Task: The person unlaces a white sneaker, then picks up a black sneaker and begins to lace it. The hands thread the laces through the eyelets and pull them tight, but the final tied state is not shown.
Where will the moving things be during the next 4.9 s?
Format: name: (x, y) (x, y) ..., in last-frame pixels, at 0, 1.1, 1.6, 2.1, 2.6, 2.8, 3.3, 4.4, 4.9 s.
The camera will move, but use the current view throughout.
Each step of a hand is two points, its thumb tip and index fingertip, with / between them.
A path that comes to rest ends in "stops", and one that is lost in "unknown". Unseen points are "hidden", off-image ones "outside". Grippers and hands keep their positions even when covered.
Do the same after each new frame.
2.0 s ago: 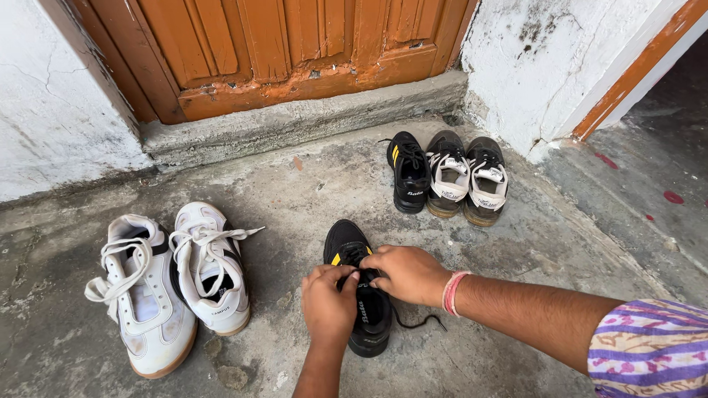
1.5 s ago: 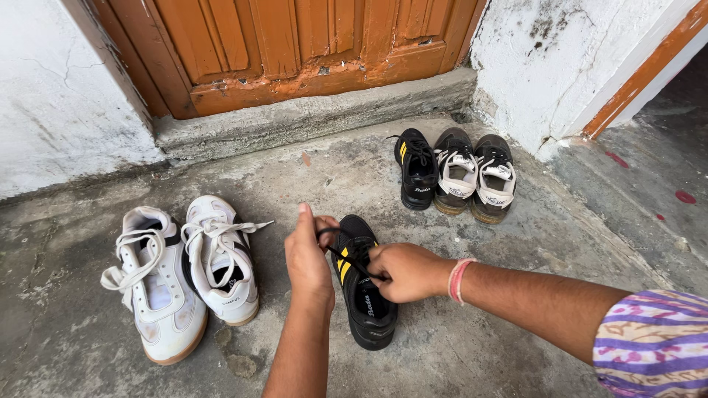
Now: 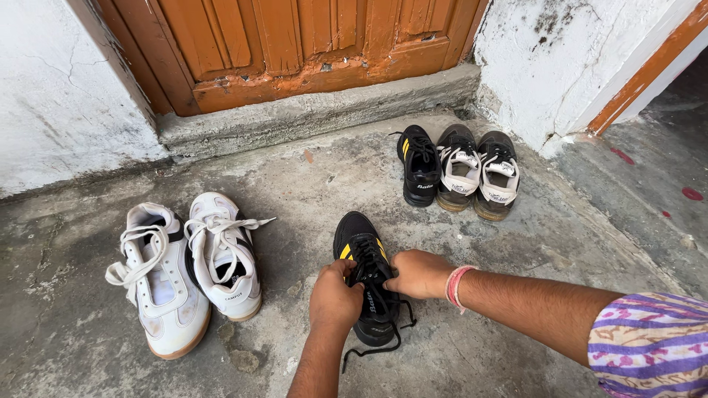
black sneaker with yellow stripes: (366, 276) (353, 292) (289, 306) (251, 313) (184, 335) (194, 322) (194, 322) (194, 322) (199, 397)
black sneaker with yellow stripes: (418, 165) (418, 165) (418, 165) (418, 165) (418, 165) (418, 165) (418, 165) (265, 203) (146, 284)
worn dark grey and white sneaker: (458, 167) (458, 167) (458, 167) (458, 167) (458, 167) (458, 167) (458, 167) (309, 196) (184, 278)
worn dark grey and white sneaker: (497, 175) (497, 175) (497, 175) (497, 175) (497, 175) (497, 175) (478, 159) (349, 174) (225, 271)
white sneaker, fully laced: (223, 255) (223, 255) (223, 255) (187, 245) (110, 249) (100, 263) (112, 285) stops
white sneaker, partly unlaced: (164, 280) (164, 280) (164, 280) (164, 280) (52, 291) (38, 299) (34, 323) stops
left hand: (361, 288)/(351, 266) (295, 305)/(286, 265) (251, 304)/(190, 261) (217, 286)/(179, 246) (147, 288)/(94, 256) (164, 266)/(128, 250) (321, 231)/(312, 191) (291, 244)/(287, 223) (197, 382)/(163, 365)
right hand: (388, 289)/(400, 280) (375, 260)/(359, 257) (314, 264)/(296, 265) (274, 269)/(251, 273) (203, 284)/(173, 292) (240, 250)/(212, 246) (440, 210)/(455, 174) (332, 240)/(327, 217) (247, 337)/(227, 316)

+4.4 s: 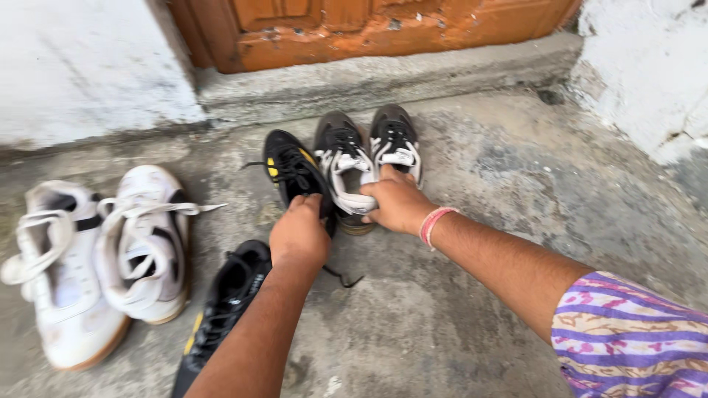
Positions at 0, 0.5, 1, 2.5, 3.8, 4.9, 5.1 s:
black sneaker with yellow stripes: (225, 313) (216, 380) outside outside outside stops
black sneaker with yellow stripes: (297, 177) (129, 273) stops
worn dark grey and white sneaker: (346, 171) (249, 207) stops
worn dark grey and white sneaker: (396, 149) (292, 203) stops
left hand: (320, 224)/(317, 199) (213, 364)/(179, 341) outside/(126, 389) outside (107, 394)/(101, 390) outside (99, 397)/(90, 393)
right hand: (365, 222)/(361, 196) (269, 323)/(248, 298) (216, 372)/(184, 335) (183, 381)/(143, 332) outside/(143, 358) outside/(153, 345) outside/(152, 346)

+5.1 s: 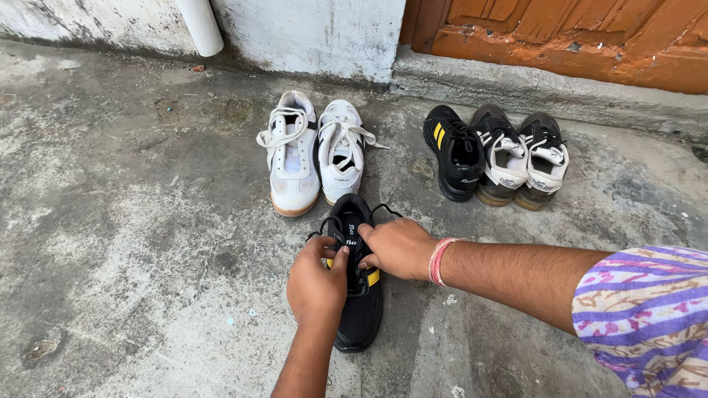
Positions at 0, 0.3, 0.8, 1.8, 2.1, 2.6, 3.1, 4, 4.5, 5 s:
left hand: (341, 253)/(329, 250) (318, 268)/(316, 266) (335, 248)/(331, 249) (311, 262)/(309, 267) (305, 270)/(301, 266) (315, 256)/(310, 260) (336, 268)/(319, 265) (305, 179)/(256, 133) (356, 260)/(351, 263) (357, 267)/(353, 268)
right hand: (362, 269)/(372, 237) (360, 269)/(370, 236) (365, 270)/(375, 239) (374, 278)/(361, 223) (376, 277)/(362, 225) (374, 276)/(363, 223) (373, 271)/(354, 226) (378, 271)/(354, 230) (365, 244)/(355, 235) (362, 246)/(361, 239)

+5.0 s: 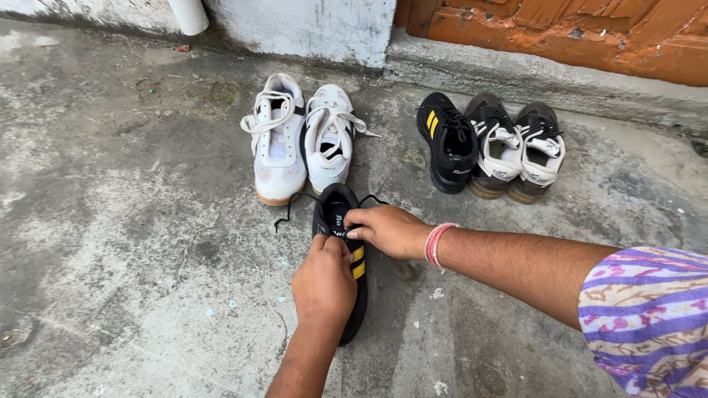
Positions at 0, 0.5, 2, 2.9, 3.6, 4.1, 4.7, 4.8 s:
black sneaker with yellow stripes: (345, 260) (337, 249) (336, 247) (334, 261) (336, 250) (336, 257) (333, 256) (331, 259)
left hand: (345, 257)/(341, 259) (345, 255)/(341, 245) (339, 252)/(336, 256) (333, 281)/(326, 286) (339, 261)/(339, 262) (362, 285)/(344, 282) (359, 267)/(351, 272) (368, 275)/(359, 281)

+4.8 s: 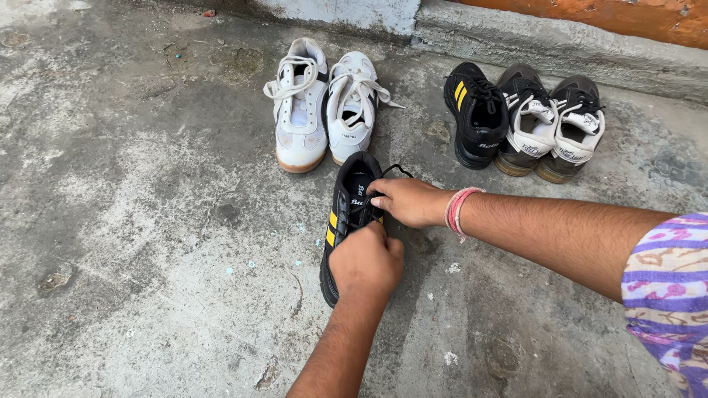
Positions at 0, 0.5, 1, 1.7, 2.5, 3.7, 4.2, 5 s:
left hand: (391, 241)/(381, 247) (326, 221)/(324, 223) (341, 222)/(335, 225) (349, 226)/(336, 228) (350, 229)/(336, 236) (334, 227)/(333, 227) (341, 221)/(337, 220) (314, 251)/(312, 253)
right hand: (375, 203)/(372, 193) (374, 205)/(371, 189) (364, 225)/(378, 188) (366, 216)/(374, 193) (370, 213)/(372, 191) (376, 231)/(369, 205) (379, 228)/(363, 202) (390, 213)/(362, 201)

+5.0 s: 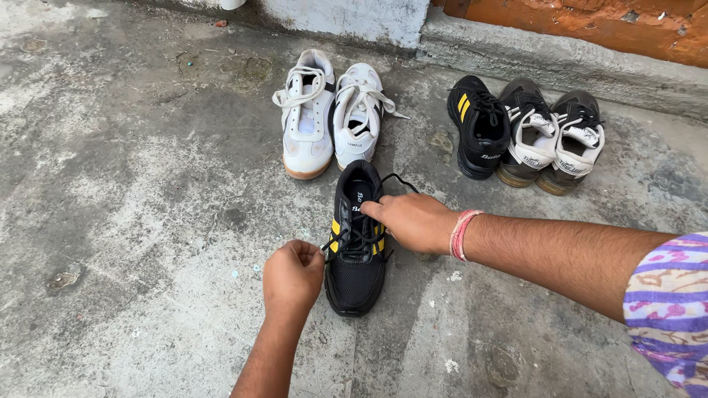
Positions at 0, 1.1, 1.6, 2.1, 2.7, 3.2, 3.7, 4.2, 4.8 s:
left hand: (318, 256)/(316, 259) (345, 235)/(337, 237) (327, 235)/(316, 224) (307, 248)/(305, 252) (327, 230)/(323, 238) (273, 230)/(272, 237) (344, 256)/(334, 247) (285, 133)/(290, 153) (293, 219)/(273, 203)
right hand: (393, 221)/(366, 209) (387, 239)/(371, 211) (382, 241)/(375, 213) (377, 234)/(378, 216) (388, 226)/(378, 215) (389, 226)/(376, 214) (384, 230)/(375, 213) (388, 228)/(371, 211) (397, 226)/(369, 210)

